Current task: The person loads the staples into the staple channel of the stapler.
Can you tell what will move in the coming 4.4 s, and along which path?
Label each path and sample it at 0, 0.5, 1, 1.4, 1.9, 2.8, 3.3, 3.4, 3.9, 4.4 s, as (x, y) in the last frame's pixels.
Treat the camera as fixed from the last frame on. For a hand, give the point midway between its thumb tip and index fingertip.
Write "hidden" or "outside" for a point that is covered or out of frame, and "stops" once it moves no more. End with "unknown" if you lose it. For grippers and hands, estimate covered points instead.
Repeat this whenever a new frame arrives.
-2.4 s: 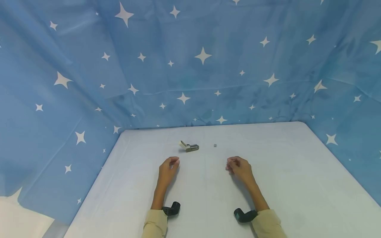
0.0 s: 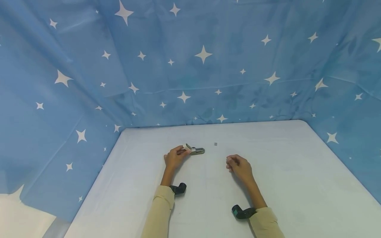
right hand: (231, 159) (231, 159) (231, 159) (231, 158) (226, 152) (218, 145) (218, 145) (218, 145) (220, 144) (214, 145)

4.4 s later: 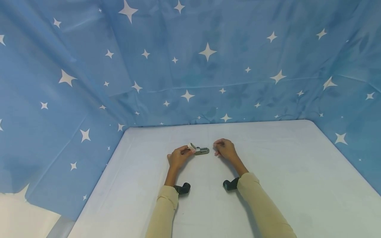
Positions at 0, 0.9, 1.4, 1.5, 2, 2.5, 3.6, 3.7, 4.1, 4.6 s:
short silver staple strip: (214, 145) (205, 147) stops
right hand: (218, 145) (208, 148) stops

